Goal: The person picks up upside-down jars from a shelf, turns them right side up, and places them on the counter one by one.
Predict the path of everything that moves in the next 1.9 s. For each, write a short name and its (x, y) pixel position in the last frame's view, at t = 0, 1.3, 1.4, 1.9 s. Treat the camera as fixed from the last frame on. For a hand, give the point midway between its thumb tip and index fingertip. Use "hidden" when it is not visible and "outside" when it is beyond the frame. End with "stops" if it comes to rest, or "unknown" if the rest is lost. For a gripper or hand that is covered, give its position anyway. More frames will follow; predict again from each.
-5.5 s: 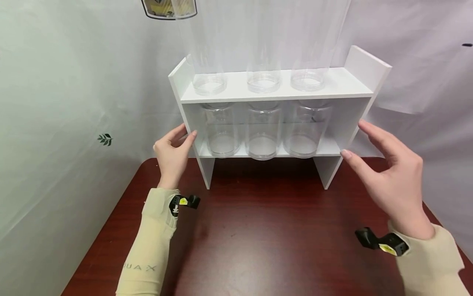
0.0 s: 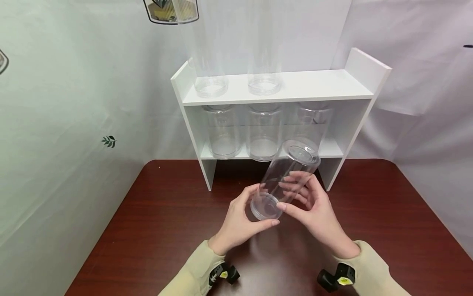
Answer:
tall clear plastic jar: (285, 179) (248, 177) (246, 179) (209, 193)
left hand: (268, 205) (222, 189) (219, 188) (201, 183)
right hand: (283, 191) (360, 138) (358, 136) (353, 132)

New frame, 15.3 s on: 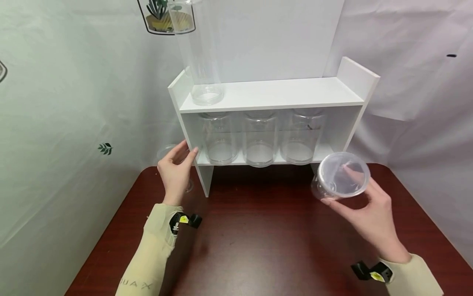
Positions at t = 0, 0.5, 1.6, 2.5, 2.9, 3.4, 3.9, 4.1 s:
tall clear plastic jar: (336, 178) (371, 165) (359, 167) stops
right hand: (335, 187) (366, 181) (360, 173) (381, 152) (373, 145) (352, 140) (301, 137) (280, 134)

